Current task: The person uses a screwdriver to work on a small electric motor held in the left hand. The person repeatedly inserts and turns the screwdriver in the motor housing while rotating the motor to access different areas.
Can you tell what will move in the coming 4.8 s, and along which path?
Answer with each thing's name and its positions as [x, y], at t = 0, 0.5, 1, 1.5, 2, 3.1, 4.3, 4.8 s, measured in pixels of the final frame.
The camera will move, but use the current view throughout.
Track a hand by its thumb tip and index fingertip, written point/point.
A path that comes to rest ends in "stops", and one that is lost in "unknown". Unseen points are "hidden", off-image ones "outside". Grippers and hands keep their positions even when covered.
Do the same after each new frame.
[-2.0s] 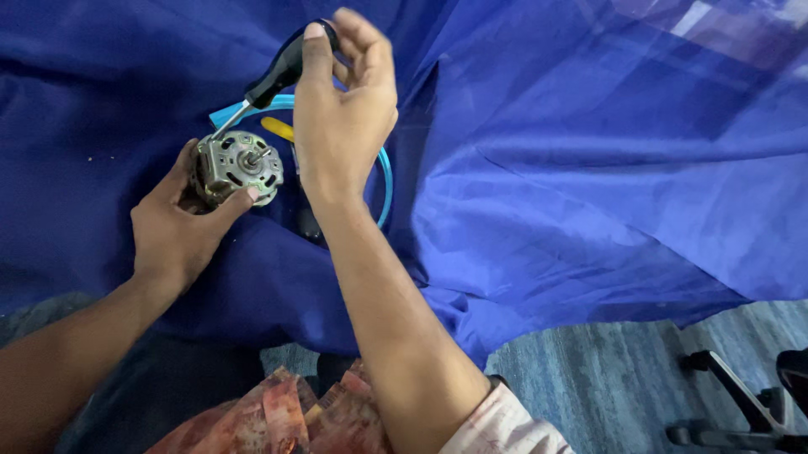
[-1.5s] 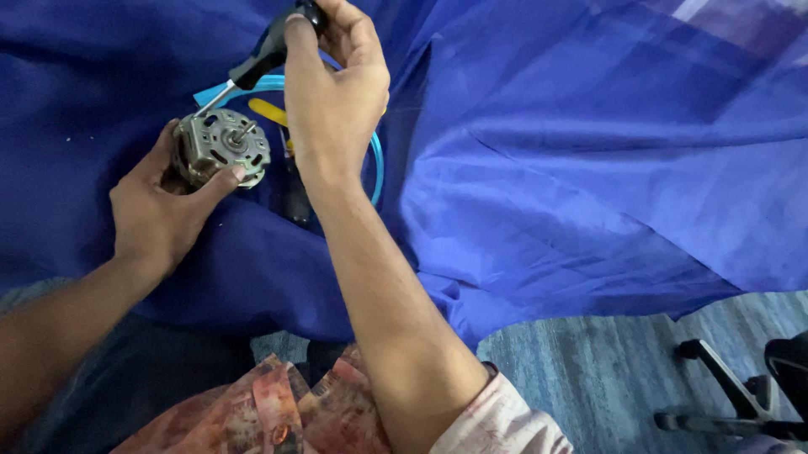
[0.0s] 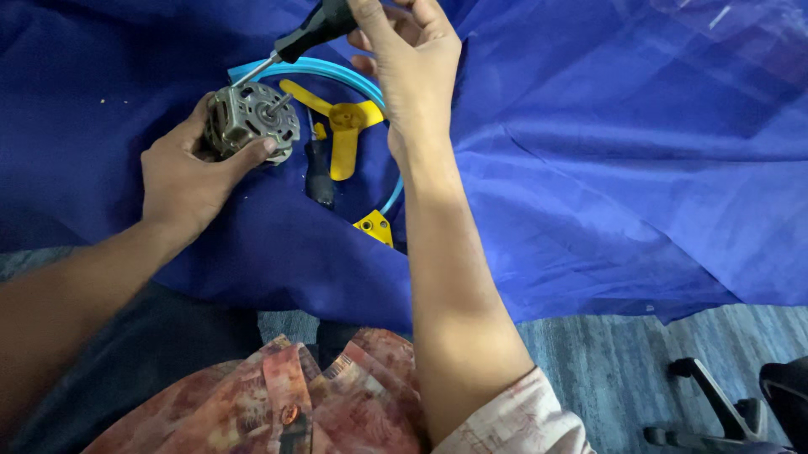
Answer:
small metal electric motor: [252, 125] [264, 131] [264, 131] [264, 131] [264, 131] [281, 132] [257, 117] [254, 120]
large black-handled screwdriver: [303, 39] [283, 39] [289, 45] [280, 37] [275, 38] [304, 42] [311, 28] [318, 45]
left hand: [271, 146]/[238, 103] [301, 212]/[281, 172] [269, 321]/[288, 314] [250, 247]/[216, 281] [96, 174]/[59, 196] [299, 157]/[232, 102] [262, 125]/[258, 128] [240, 135]/[218, 114]
right hand: outside outside/[370, 14] [352, 5]/[362, 15] outside outside/[346, 14] outside outside outside

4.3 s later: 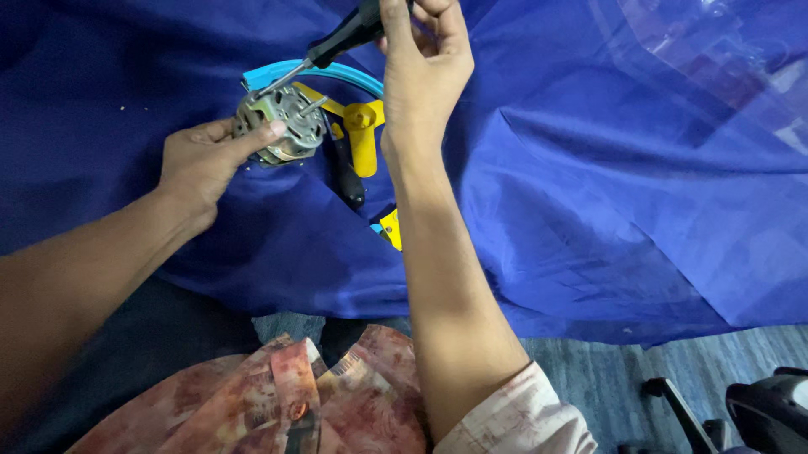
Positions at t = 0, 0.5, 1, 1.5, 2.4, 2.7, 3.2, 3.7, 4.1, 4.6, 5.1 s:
large black-handled screwdriver: [333, 45] [338, 61] [343, 66] [341, 65] [333, 61] [338, 65] [343, 62] [340, 71] [334, 66] stops
left hand: [277, 134]/[271, 136] [254, 142]/[232, 121] [258, 146]/[249, 121] [260, 147]/[248, 121] [259, 149]/[247, 117] [264, 157]/[238, 123] stops
right hand: outside [403, 21]/[412, 6] [402, 16]/[413, 14] [410, 17]/[409, 16] [395, 9]/[395, 9] [408, 6]/[400, 7] [407, 10]/[410, 13] [407, 13]/[407, 18] [382, 11]/[398, 12] [397, 12]/[406, 10] [408, 9]/[402, 12]

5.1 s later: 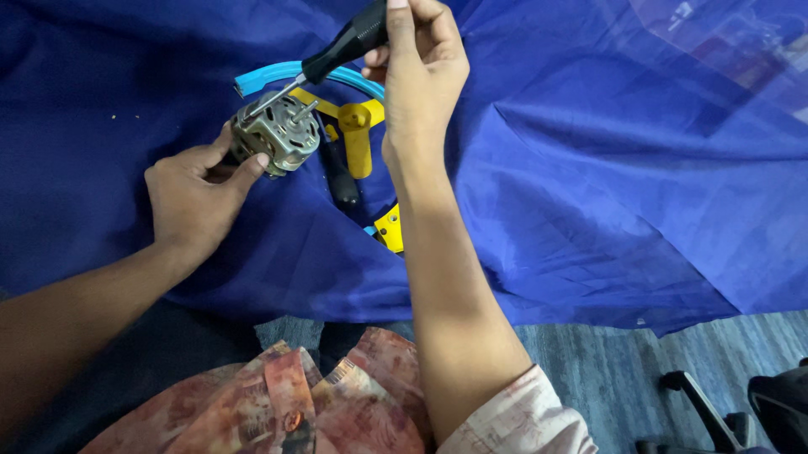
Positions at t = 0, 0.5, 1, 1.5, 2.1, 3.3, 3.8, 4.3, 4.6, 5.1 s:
large black-handled screwdriver: [327, 61] [324, 61] [327, 65] [323, 62] [330, 67] [335, 63] [330, 61] [328, 63] [317, 65] [354, 73]
left hand: [261, 162]/[233, 122] [260, 162]/[233, 124] [260, 163]/[232, 122] [261, 166]/[232, 126] [263, 167]/[238, 131] [271, 171]/[240, 126] [270, 171]/[239, 126] [269, 176]/[243, 126] [270, 173]/[246, 124] [261, 167]/[228, 120]
right hand: [396, 0]/[391, 4] [380, 5]/[387, 5] [387, 2]/[393, 12] [385, 3]/[385, 8] outside/[384, 11] outside/[405, 11] outside/[393, 1] outside outside/[384, 12] outside/[418, 10]

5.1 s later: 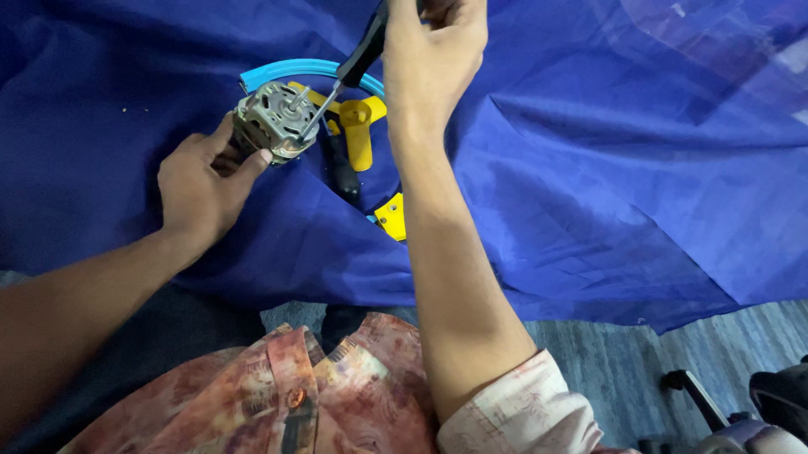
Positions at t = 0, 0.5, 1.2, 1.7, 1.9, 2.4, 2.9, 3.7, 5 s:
large black-handled screwdriver: [356, 63] [337, 72] [339, 72] [336, 68] [338, 69] [338, 68] [337, 67] [340, 67] [322, 69]
right hand: outside outside/[385, 4] outside/[385, 9] outside/[385, 5] outside/[386, 7] outside/[387, 6] outside/[381, 8] outside outside/[365, 1]

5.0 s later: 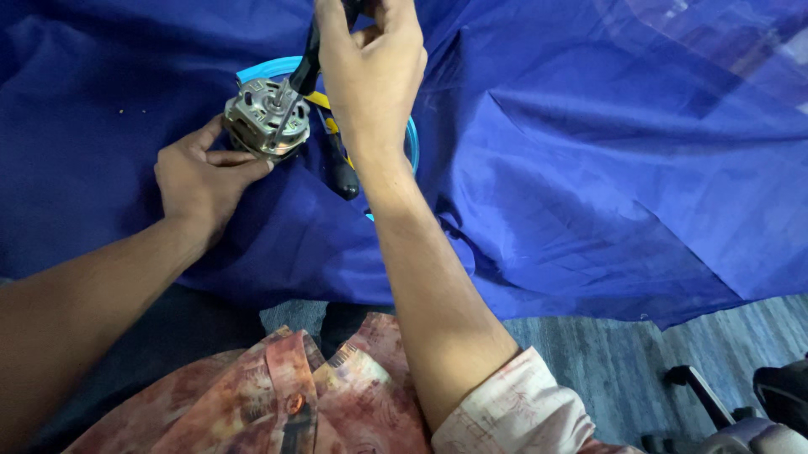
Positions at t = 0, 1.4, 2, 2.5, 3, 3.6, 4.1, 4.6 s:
large black-handled screwdriver: [308, 68] [298, 67] [305, 69] [320, 63] [313, 63] [321, 48] stops
left hand: [265, 169]/[224, 115] [271, 161]/[243, 113] [268, 171]/[236, 115] [256, 171]/[233, 120] stops
right hand: outside outside outside/[348, 14] outside/[369, 19] outside/[360, 12] outside outside outside

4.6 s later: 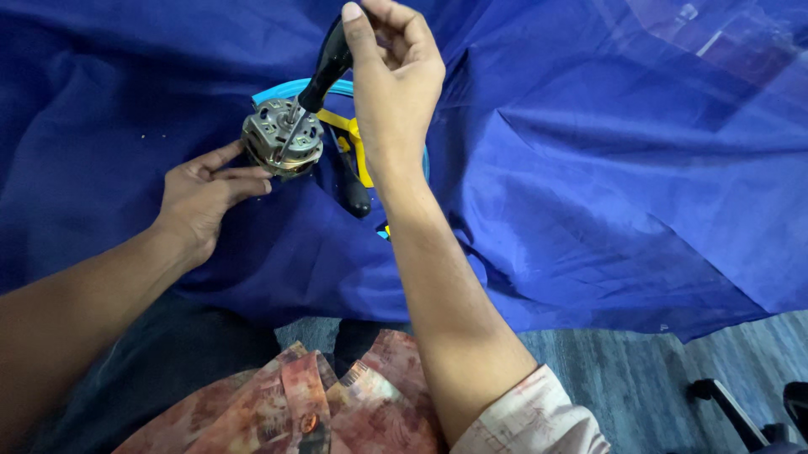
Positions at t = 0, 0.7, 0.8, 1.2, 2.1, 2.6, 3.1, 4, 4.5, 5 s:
right hand: [352, 7]/outside [352, 14]/[357, 23] [360, 11]/[366, 14] [358, 14]/[367, 28] [341, 11]/[347, 18] [355, 9]/[363, 12] [349, 8]/[349, 14] [368, 21]/[367, 19] [349, 21]/[368, 46] [357, 20]/[369, 37]

